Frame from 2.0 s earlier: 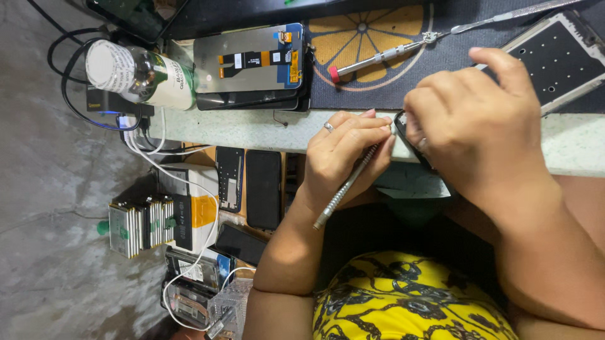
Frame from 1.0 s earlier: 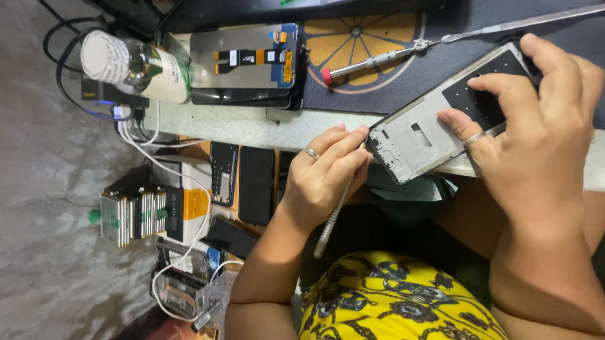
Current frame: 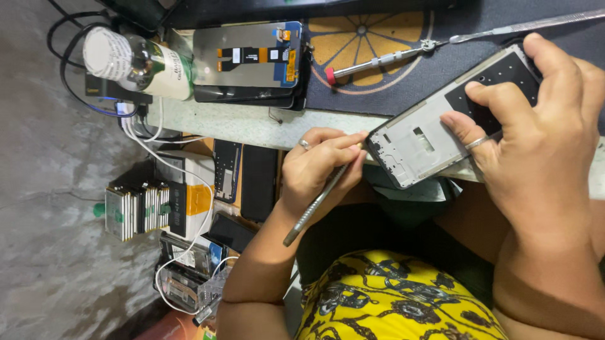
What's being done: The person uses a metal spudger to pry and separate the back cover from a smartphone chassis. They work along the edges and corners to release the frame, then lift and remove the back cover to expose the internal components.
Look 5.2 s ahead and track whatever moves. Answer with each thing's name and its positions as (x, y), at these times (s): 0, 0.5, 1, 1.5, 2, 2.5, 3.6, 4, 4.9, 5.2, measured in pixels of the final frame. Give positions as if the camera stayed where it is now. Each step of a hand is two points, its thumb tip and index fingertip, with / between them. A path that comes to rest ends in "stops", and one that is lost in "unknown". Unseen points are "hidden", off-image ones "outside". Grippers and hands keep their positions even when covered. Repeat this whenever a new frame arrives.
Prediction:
silver smartphone chassis with black patch: (456, 117) (456, 117) (455, 116) (456, 115) (454, 120) (461, 117) (472, 128) (474, 125) (471, 128) (463, 124)
metal pry tool with ribbed handle: (322, 196) (337, 191) (343, 195) (341, 186) (358, 186) (380, 174) (421, 155) (415, 157) (431, 147) (413, 152)
left hand: (366, 149)/(354, 148) (377, 143)/(367, 145) (380, 148)/(375, 141) (382, 142)/(375, 138) (398, 147)/(400, 128) (407, 142)/(423, 118) (457, 112)/(466, 104) (457, 113)/(467, 103) (470, 104)/(493, 84) (450, 120)/(466, 98)
right hand: (467, 136)/(490, 109) (465, 135)/(487, 108) (461, 134)/(486, 107) (460, 132)/(484, 106) (453, 124)/(481, 100) (451, 122)/(484, 96) (469, 130)/(494, 94) (471, 129)/(498, 94) (473, 130)/(498, 102) (470, 133)/(491, 106)

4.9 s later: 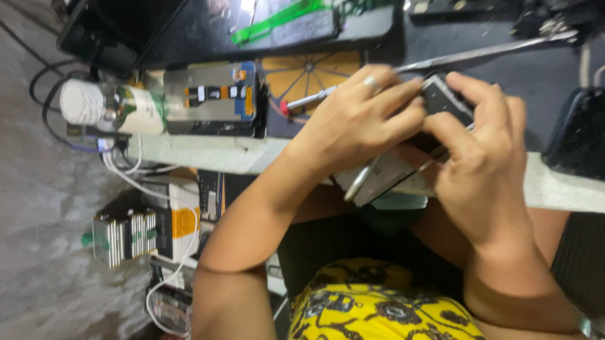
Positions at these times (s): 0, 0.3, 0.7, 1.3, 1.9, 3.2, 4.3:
silver smartphone chassis with black patch: (405, 145) (401, 141) (394, 134) (393, 134) (398, 138) (384, 167) (385, 167)
metal pry tool with ribbed handle: (372, 164) (357, 170) (298, 214) (280, 221) (318, 175) (345, 202) (357, 196)
left hand: (401, 123)/(415, 106) (386, 139)/(394, 119) (320, 182)/(324, 169) (314, 179)/(303, 179) (359, 140)/(346, 140) (363, 157)/(364, 140) (374, 147)/(377, 131)
right hand: (408, 147)/(422, 122) (409, 148)/(420, 124) (402, 153)/(421, 125) (406, 156)/(424, 126) (398, 150)/(420, 124) (384, 174)/(393, 144) (392, 170)/(396, 142)

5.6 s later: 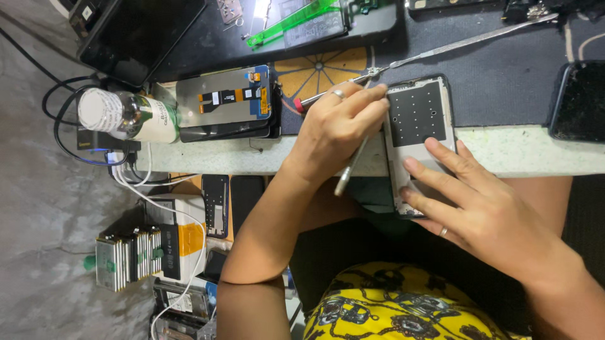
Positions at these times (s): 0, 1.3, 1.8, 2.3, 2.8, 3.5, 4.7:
metal pry tool with ribbed handle: (359, 151) (382, 159) (370, 155) (374, 154) (370, 157) (356, 145) (337, 136)
left hand: (380, 117)/(382, 102) (393, 106)/(387, 109) (390, 119)/(391, 100) (389, 117)/(391, 95) (384, 118)/(385, 102) (381, 101)/(372, 100) (383, 98)/(373, 90)
right hand: (428, 223)/(412, 194) (398, 215)/(392, 188) (402, 214)/(398, 190) (405, 217)/(397, 193) (402, 222)/(394, 197) (397, 222)/(392, 194) (399, 221)/(390, 191)

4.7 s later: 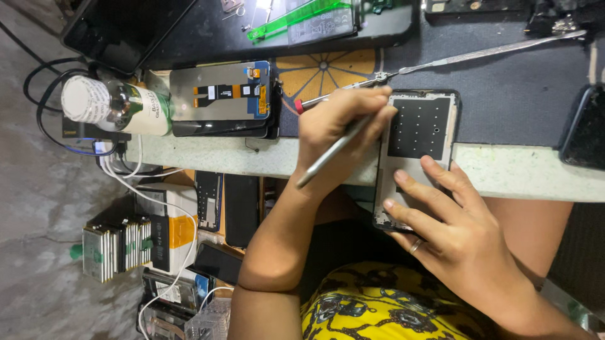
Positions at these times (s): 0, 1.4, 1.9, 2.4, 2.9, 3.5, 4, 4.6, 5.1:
silver smartphone chassis with black patch: (417, 159) (423, 161) (423, 159) (421, 155) (422, 160) (421, 155) (412, 161) (413, 162) (404, 182)
metal pry tool with ribbed handle: (340, 144) (379, 137) (393, 145) (401, 139) (416, 172) (431, 161) (427, 162) (420, 165) (408, 182)
left hand: (392, 108)/(383, 98) (384, 82)/(376, 83) (403, 94)/(396, 93) (399, 83)/(388, 89) (447, 155)/(460, 134) (455, 142)/(459, 130) (454, 148)/(441, 136) (447, 144)/(432, 137) (450, 152)/(444, 140)
right hand: (399, 234)/(392, 204) (409, 236)/(401, 203) (407, 234)/(401, 203) (407, 229)/(402, 201) (409, 233)/(406, 209) (410, 228)/(407, 205) (408, 229)/(402, 205) (406, 231)/(402, 203) (404, 227)/(401, 198)

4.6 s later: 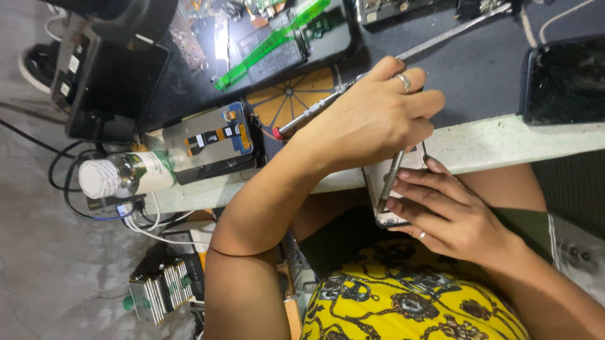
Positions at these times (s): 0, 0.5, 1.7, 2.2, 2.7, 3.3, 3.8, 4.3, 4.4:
silver smartphone chassis with black patch: (392, 162) (389, 183) (398, 162) stops
metal pry tool with ribbed handle: (394, 167) (387, 185) (366, 206) stops
left hand: (413, 142)/(397, 139) (417, 149)/(408, 140) (390, 175)/(381, 143) stops
right hand: (406, 228)/(392, 204) (402, 226)/(390, 200) (419, 140)/(429, 133) (429, 133)/(433, 126) (416, 131)/(435, 146) (421, 143)/(439, 119) (412, 128)/(435, 142) (431, 120)/(434, 106) (446, 132)/(416, 110)

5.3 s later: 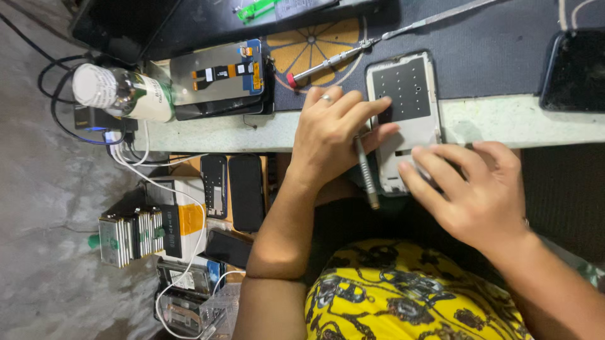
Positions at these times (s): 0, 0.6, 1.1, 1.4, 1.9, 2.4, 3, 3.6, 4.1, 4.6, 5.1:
silver smartphone chassis with black patch: (405, 123) (451, 94) (432, 77) (425, 88) stops
metal pry tool with ribbed handle: (364, 166) (367, 178) (369, 183) (278, 152) (301, 143) (305, 137) (324, 119) (321, 115) stops
left hand: (393, 128)/(385, 101) (383, 133)/(368, 138) (393, 144)/(378, 138) (318, 133)/(338, 105) (343, 115)/(337, 104) (347, 106)/(338, 99) (367, 94)/(360, 83) (363, 91)/(357, 80) (365, 89)/(357, 83) stops
right hand: (427, 185)/(407, 168) (524, 112)/(501, 76) (393, 162)/(382, 98) (369, 146)/(382, 80) (368, 137)/(375, 85) (372, 136)/(381, 84) (375, 138)/(387, 86) (375, 137)/(389, 86) (377, 138)/(389, 89) (374, 140)/(388, 91) (381, 126)/(393, 86)

